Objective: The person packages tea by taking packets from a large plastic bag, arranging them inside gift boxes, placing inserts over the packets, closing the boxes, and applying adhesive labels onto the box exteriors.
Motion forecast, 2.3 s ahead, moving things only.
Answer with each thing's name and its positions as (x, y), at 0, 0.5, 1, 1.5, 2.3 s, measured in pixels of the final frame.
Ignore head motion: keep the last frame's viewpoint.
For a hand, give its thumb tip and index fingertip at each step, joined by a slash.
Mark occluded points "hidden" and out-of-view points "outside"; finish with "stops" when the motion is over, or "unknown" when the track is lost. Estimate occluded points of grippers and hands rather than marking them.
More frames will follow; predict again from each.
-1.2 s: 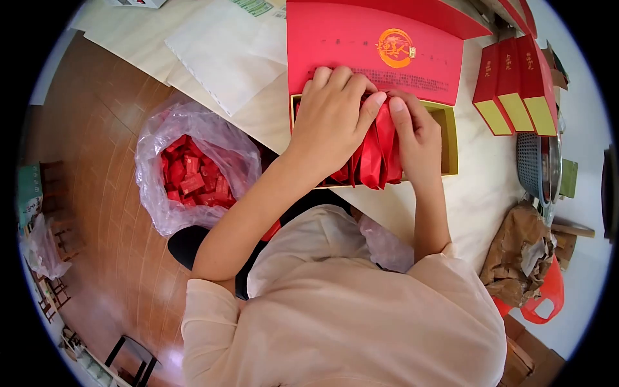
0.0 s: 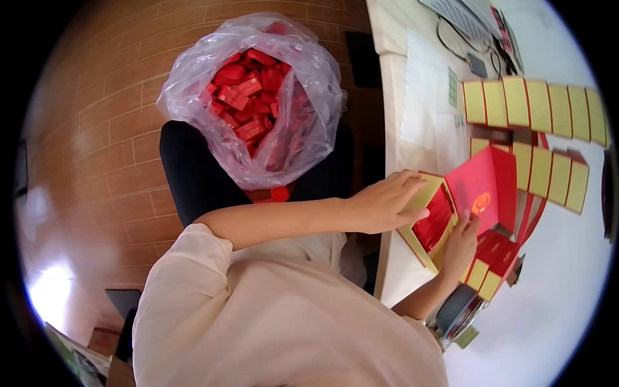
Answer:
bunch of red tea packets: hidden hidden hidden (274, 76) (238, 177)
left hand: (421, 212)/(419, 178) (240, 110)/(243, 105) (214, 79)/(219, 78) (213, 84)/(218, 84) (232, 109)/(226, 110)
right hand: (465, 210)/(465, 214) (257, 87)/(268, 76) (270, 92)/(277, 63) (279, 81)/(282, 80) (265, 161)/(244, 140)

